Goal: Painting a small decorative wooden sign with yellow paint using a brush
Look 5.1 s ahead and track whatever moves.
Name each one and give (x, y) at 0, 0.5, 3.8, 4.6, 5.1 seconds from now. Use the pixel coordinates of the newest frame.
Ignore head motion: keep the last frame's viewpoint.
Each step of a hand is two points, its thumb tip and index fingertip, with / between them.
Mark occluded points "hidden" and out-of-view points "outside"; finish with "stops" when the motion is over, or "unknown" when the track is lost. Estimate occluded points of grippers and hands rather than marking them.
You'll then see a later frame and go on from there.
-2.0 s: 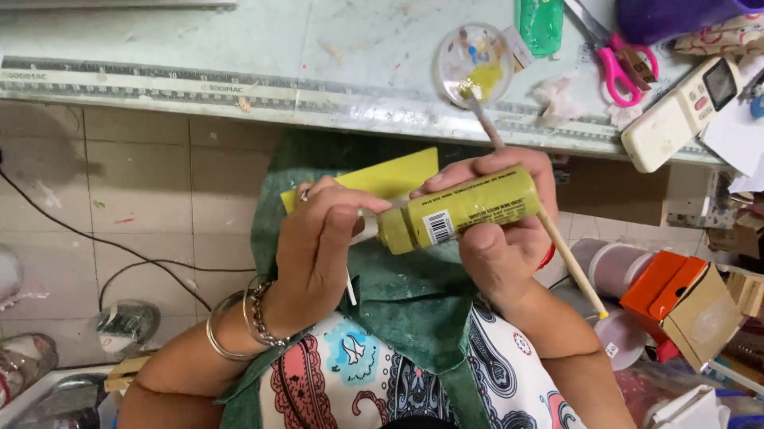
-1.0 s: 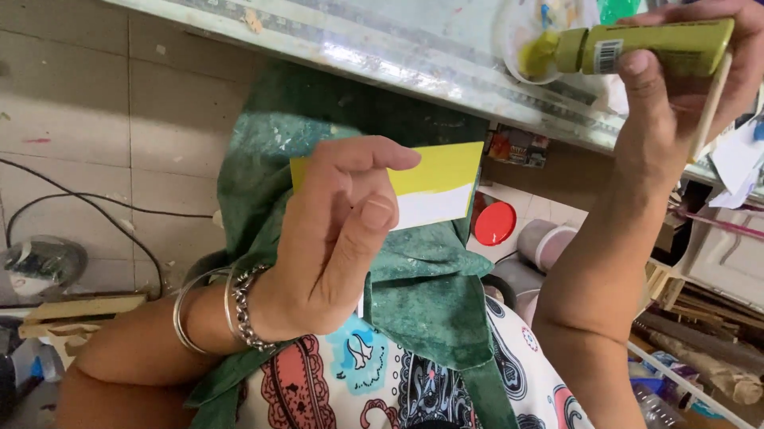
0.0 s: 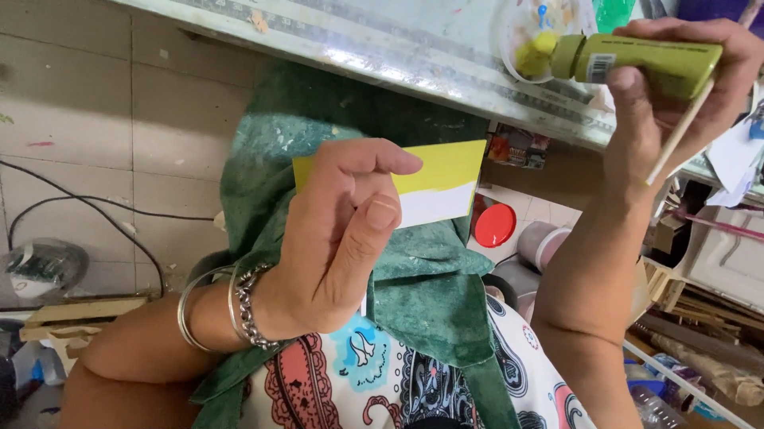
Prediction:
yellow paint bottle: (637, 62) (628, 67) (484, 21) stops
long wooden paintbrush: (704, 95) (690, 107) outside (757, 127) (741, 110)
yellow and white wooden sign: (403, 191) (398, 190) (440, 181) stops
left hand: (382, 206)/(408, 164) (381, 207)/(408, 165) (345, 163)/(346, 154) (345, 164)/(348, 143) (334, 173)/(356, 184)
right hand: (623, 67)/(687, 39) (614, 67)/(675, 50) (750, 63)/(753, 67) (759, 44)/(759, 33) (710, 29)/(740, 10)

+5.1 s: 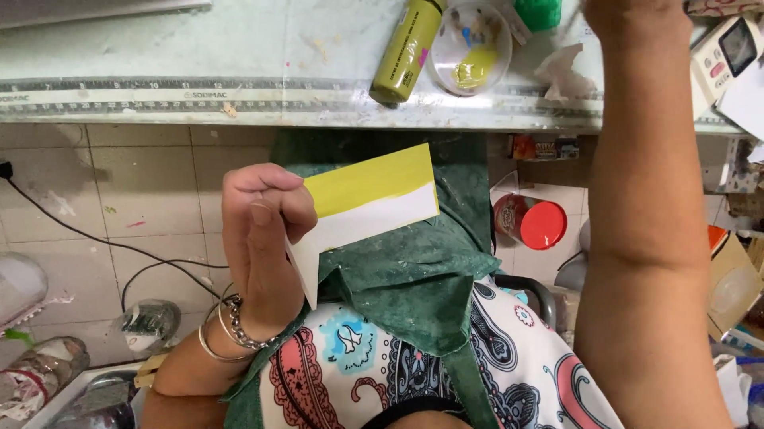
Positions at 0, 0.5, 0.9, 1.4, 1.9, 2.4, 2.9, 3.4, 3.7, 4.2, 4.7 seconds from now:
long wooden paintbrush: (643, 80) (635, 68) (622, 73) (619, 76) (610, 70) (602, 78) (590, 76) (477, 291) (415, 319) (386, 326) (399, 336)
yellow and white wooden sign: (355, 203) (365, 199) (363, 199) (363, 199) (361, 195) (348, 180) (300, 206) (257, 223) (241, 226) (225, 231) (226, 230)
left hand: (251, 212)/(301, 215) (267, 205)/(294, 185) (265, 205)/(295, 186) (267, 207)/(295, 186) (254, 208)/(290, 190) (210, 247)/(248, 232) (186, 296)/(246, 259) (176, 316)/(229, 272) (159, 317)/(238, 274) (143, 318)/(232, 271) (143, 311)/(220, 271)
right hand: outside (612, 55)/(606, 56) (580, 61)/(576, 61) (571, 64)/(558, 70) (569, 63)/(559, 66) (582, 69)/(565, 71) (589, 82)/(569, 80) (435, 255)/(445, 271) (367, 299)/(370, 273) (340, 307)/(342, 280) (354, 319)/(359, 297)

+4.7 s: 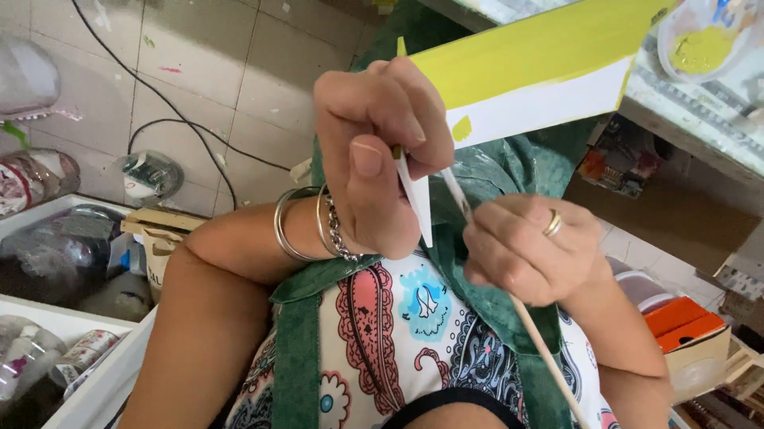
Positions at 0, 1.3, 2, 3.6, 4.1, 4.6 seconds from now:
long wooden paintbrush: (516, 300) (634, 273) (589, 289) outside outside outside
yellow and white wooden sign: (507, 83) (564, 73) (556, 74) (527, 72) (509, 73) (597, 72)
left hand: (371, 146)/(413, 143) (401, 183)/(399, 176) (417, 179)/(403, 177) (401, 152)/(409, 172) (368, 134)/(384, 178) (406, 174)/(426, 178)
right hand: (467, 262)/(476, 242) (634, 198)/(615, 226) (528, 229)/(617, 249) outside outside outside

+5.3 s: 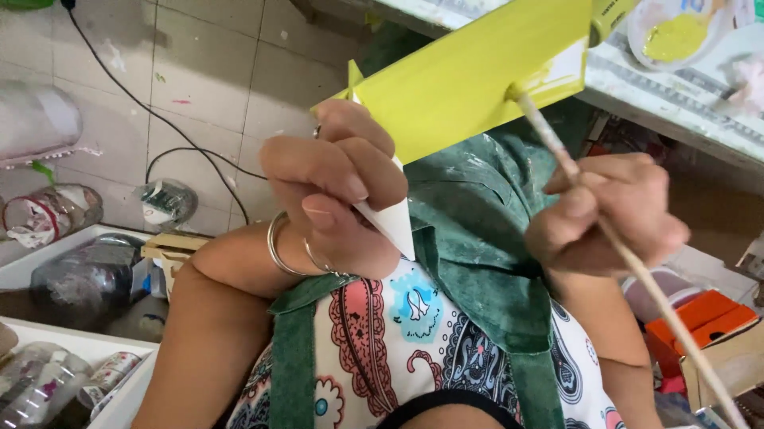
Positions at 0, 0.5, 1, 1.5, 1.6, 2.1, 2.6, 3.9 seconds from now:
long wooden paintbrush: (623, 250) (573, 268) (663, 233) (645, 243) (562, 260) (564, 262) (763, 159) (713, 238)
yellow and white wooden sign: (460, 86) (457, 81) (467, 78) (476, 85) (480, 84) (494, 86) (503, 90) (509, 89)
left hand: (334, 191)/(352, 179) (322, 200)/(353, 182) (329, 199)/(358, 183) (341, 200)/(367, 187) (342, 202)/(370, 191) (345, 203)/(371, 188) (346, 197)/(364, 189) (351, 203)/(366, 195)
right hand: (597, 191)/(567, 206) (529, 197)/(552, 225) (620, 162)/(626, 171) (590, 166)/(589, 183) (520, 185)/(542, 201) (525, 191)/(518, 201) (748, 110)/(692, 114) (679, 164)/(639, 178)

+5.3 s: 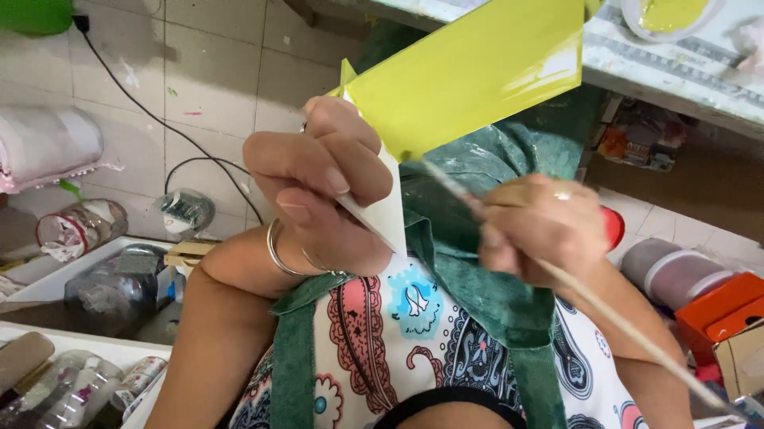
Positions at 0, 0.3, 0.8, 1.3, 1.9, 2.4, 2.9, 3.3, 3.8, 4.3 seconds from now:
long wooden paintbrush: (555, 274) (668, 217) (563, 253) (568, 236) (638, 192) (670, 238) (677, 242) (681, 276) (663, 258) outside
yellow and white wooden sign: (454, 81) (457, 72) (436, 81) (444, 78) (460, 72) (480, 75) (487, 72) (482, 69) (481, 72) (458, 76)
left hand: (301, 190)/(332, 175) (291, 182)/(319, 172) (287, 188)/(327, 171) (294, 191)/(334, 174) (274, 169)/(307, 167) (289, 149)/(315, 150) (290, 146)/(316, 149) (284, 145)/(312, 150) (293, 172)/(313, 176) (318, 171)/(278, 162)
right hand: (497, 213)/(505, 235) (624, 157)/(696, 174) (486, 204)/(475, 205) (486, 180)/(492, 179) (619, 154)/(615, 149) (648, 191)/(631, 186) (646, 195)/(636, 183) (641, 215)/(629, 211) (589, 205)/(599, 209) outside

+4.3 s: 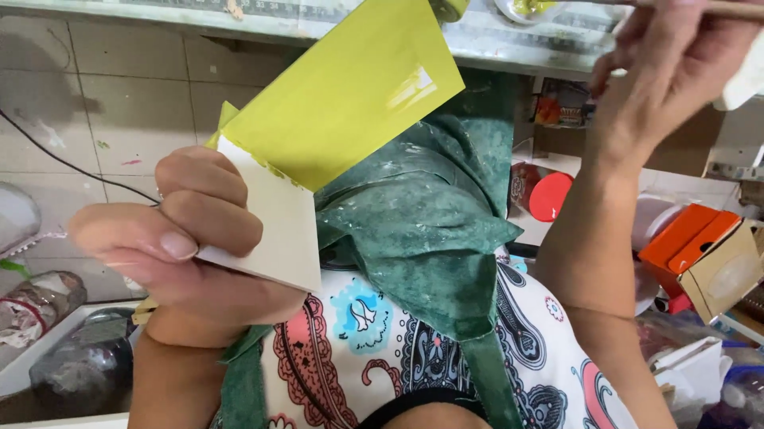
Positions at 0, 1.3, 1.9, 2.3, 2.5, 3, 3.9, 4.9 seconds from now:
long wooden paintbrush: (680, 6) hidden (526, 273) (573, 219) (523, 265) (569, 231) (593, 191) (594, 136)
yellow and white wooden sign: (334, 105) (284, 118) (288, 116) (289, 119) (296, 117) (303, 118) (307, 118) (314, 116)
left hand: (204, 231)/(167, 226) (100, 253)/(167, 236) (120, 244)/(178, 231) (115, 252)/(177, 236) (127, 250)/(183, 235) (132, 254)/(196, 239) (125, 263)/(183, 247) (144, 263)/(198, 247)
right hand: outside/(668, 10) (669, 116)/(628, 157) (474, 209)/(491, 237) (533, 153)/(567, 190) (473, 186)/(476, 213) (508, 168)/(516, 183) (537, 136)/(549, 153) (558, 115)/(522, 132)

